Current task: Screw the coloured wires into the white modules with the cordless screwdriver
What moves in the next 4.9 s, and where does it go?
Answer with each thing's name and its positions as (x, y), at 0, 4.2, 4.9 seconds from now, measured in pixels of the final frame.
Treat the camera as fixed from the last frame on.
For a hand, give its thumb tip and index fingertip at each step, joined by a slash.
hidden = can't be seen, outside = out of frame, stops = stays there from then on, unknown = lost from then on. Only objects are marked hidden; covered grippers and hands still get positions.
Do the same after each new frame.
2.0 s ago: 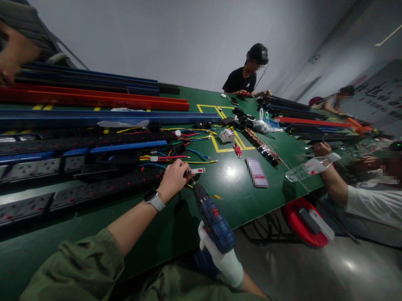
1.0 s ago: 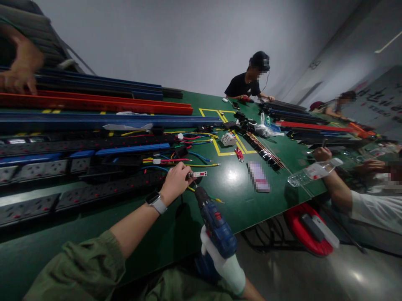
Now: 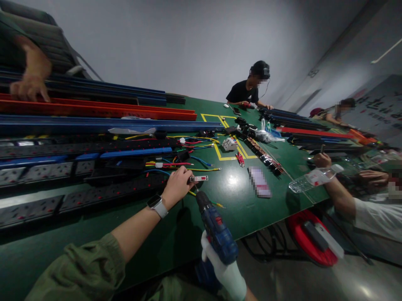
right hand: (202, 238)/(199, 242) (204, 241)/(203, 234) (204, 239)/(202, 230)

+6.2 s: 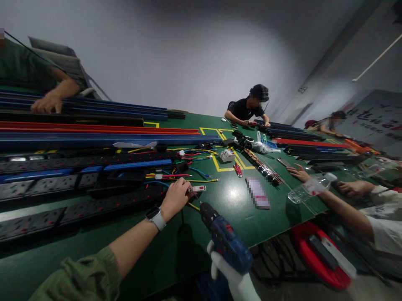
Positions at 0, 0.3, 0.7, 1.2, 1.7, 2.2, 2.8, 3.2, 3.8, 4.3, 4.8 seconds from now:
blue cordless screwdriver: hidden hidden (281, 159) (259, 150) (259, 151) (258, 150) (258, 150) (258, 150) (258, 150) (258, 150) hidden
white module with red switch: (198, 190) (198, 188) (197, 189) (197, 190) (198, 190) (197, 185) (194, 181) (193, 181) (199, 187) stops
short red wire: hidden hidden hidden hidden hidden hidden (238, 166) (209, 178) (210, 185) (210, 187) (212, 188)

